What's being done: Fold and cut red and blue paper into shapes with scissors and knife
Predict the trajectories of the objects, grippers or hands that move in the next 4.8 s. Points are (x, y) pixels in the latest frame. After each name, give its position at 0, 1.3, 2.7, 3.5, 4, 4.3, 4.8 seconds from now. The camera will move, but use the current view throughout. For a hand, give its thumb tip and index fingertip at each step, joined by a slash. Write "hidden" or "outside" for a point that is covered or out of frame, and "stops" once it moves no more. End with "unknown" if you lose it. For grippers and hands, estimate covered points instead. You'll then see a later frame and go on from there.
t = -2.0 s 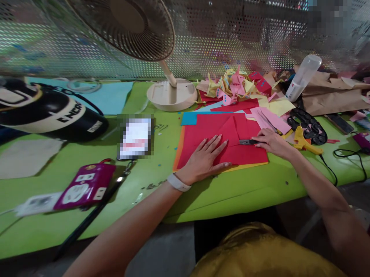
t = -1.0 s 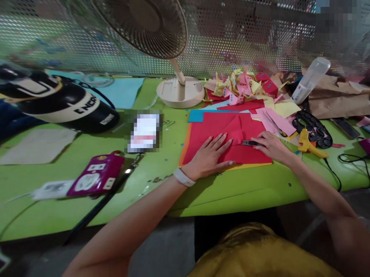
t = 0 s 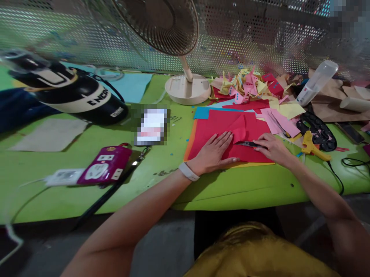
utility knife with orange handle: (252, 145) (248, 145) (237, 146) (244, 145) (239, 146) (234, 146) (236, 146)
left hand: (237, 160)/(234, 135) (221, 136)/(225, 134) stops
right hand: (255, 148)/(250, 144) (254, 149)/(246, 144) (242, 149)/(235, 144) (251, 150)/(245, 144) (242, 149)/(235, 144) stops

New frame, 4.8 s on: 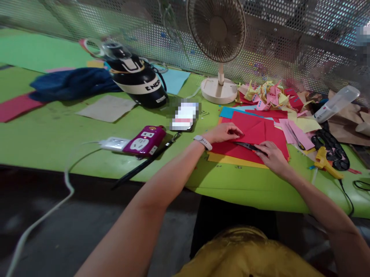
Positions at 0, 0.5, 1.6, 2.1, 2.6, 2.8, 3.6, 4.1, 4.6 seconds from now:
utility knife with orange handle: (252, 148) (261, 149) (280, 138) (281, 140) (264, 146) (263, 147) (247, 152) (250, 162) (253, 162)
left hand: (239, 137)/(242, 135) (240, 141)/(241, 133) (238, 140)/(238, 137) (237, 140)/(238, 136) (236, 137)/(238, 137) (234, 137)/(238, 137) (234, 138)/(238, 138) (239, 140)/(232, 135) (246, 139)/(241, 137)
right hand: (257, 152)/(250, 146) (266, 153)/(260, 149) (285, 142)/(278, 136) (282, 143)/(276, 139) (264, 149)/(260, 145) (264, 150)/(259, 145) (251, 156)/(246, 153) (258, 157)/(254, 149) (273, 137)/(270, 137)

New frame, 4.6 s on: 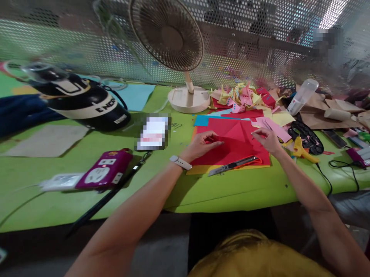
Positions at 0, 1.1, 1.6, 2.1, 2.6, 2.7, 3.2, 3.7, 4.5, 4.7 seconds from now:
creased red paper sheet: (231, 133) (231, 133) (223, 127) (230, 133) (229, 133) (229, 133) (229, 133) (228, 131) (230, 129) (229, 128)
red paper strip: (250, 135) (261, 129) (270, 128) stops
left hand: (224, 144)/(220, 143) (225, 145)/(220, 140) (219, 136)/(218, 135) (221, 144)/(219, 146) (223, 148)/(223, 145) (224, 147)/(225, 145) (223, 146)/(223, 148) (220, 143)/(223, 147) (222, 140)/(222, 142) (222, 141)/(225, 140)
right hand: (251, 136)/(249, 137) (255, 135)/(253, 128) (234, 130)/(230, 130) (241, 145)/(238, 139) (238, 145)/(236, 146) (238, 145)/(236, 146) (235, 146)/(235, 146) (231, 144)/(229, 146) (240, 140)/(238, 136) (238, 139)/(235, 141)

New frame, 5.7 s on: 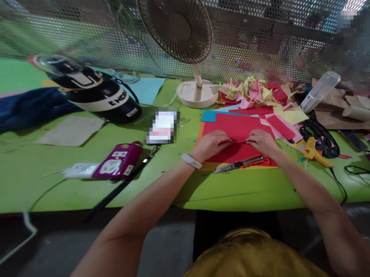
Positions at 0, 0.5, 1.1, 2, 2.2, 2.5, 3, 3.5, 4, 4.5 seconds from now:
left hand: (232, 144)/(233, 143) (230, 138)/(224, 140) (224, 131)/(218, 133) (243, 162)/(243, 139) (243, 162)/(242, 139) (242, 161)/(242, 139) (241, 162)/(241, 141) (238, 161)/(240, 141) (241, 159)/(241, 140) (242, 160)/(243, 142)
right hand: (246, 141)/(245, 143) (245, 139)/(247, 141) (246, 139)/(247, 140) (246, 139)/(248, 141) (251, 139)/(253, 141) (256, 140)/(257, 142) (267, 138)/(267, 141) (231, 161)/(239, 141) (236, 160)/(240, 141) (237, 161)/(240, 142)

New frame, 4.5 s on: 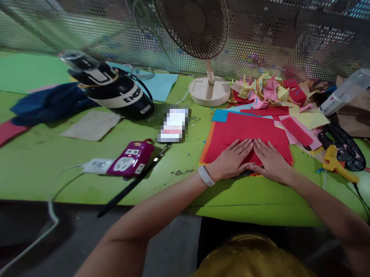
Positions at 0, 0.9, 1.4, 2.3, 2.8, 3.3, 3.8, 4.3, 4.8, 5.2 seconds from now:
left hand: (253, 166)/(254, 145) (252, 164)/(252, 145) (251, 165)/(252, 143) (251, 164)/(244, 143) (231, 161)/(224, 141) (262, 144)/(247, 149) (248, 148)/(232, 151) (228, 147)/(213, 150) stops
right hand: (247, 167)/(252, 145) (247, 167)/(251, 145) (248, 167)/(251, 144) (258, 160)/(268, 142) stops

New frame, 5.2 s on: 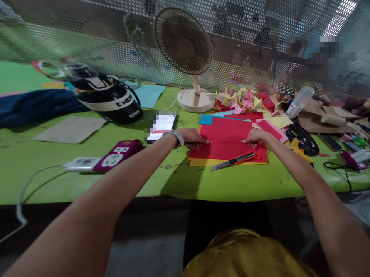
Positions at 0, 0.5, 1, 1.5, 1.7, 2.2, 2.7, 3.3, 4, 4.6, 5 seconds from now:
left hand: (212, 146)/(199, 148) (214, 145)/(199, 148) (226, 137)/(225, 138) (226, 139)/(228, 141) (226, 140)/(227, 142) (227, 141)/(226, 142) (224, 138)/(218, 140) (238, 151)/(235, 135) (239, 153)/(235, 136) (236, 154)/(234, 138) (234, 154)/(234, 139)
right hand: (240, 144)/(248, 146) (251, 137)/(253, 138) (239, 141)/(242, 140) (238, 141)/(239, 138) (237, 143)/(238, 142) (237, 142)/(237, 142) (238, 138)/(241, 140) (238, 137)/(242, 140) (241, 137)/(246, 139) (236, 143)/(238, 135) (227, 157)/(233, 141)

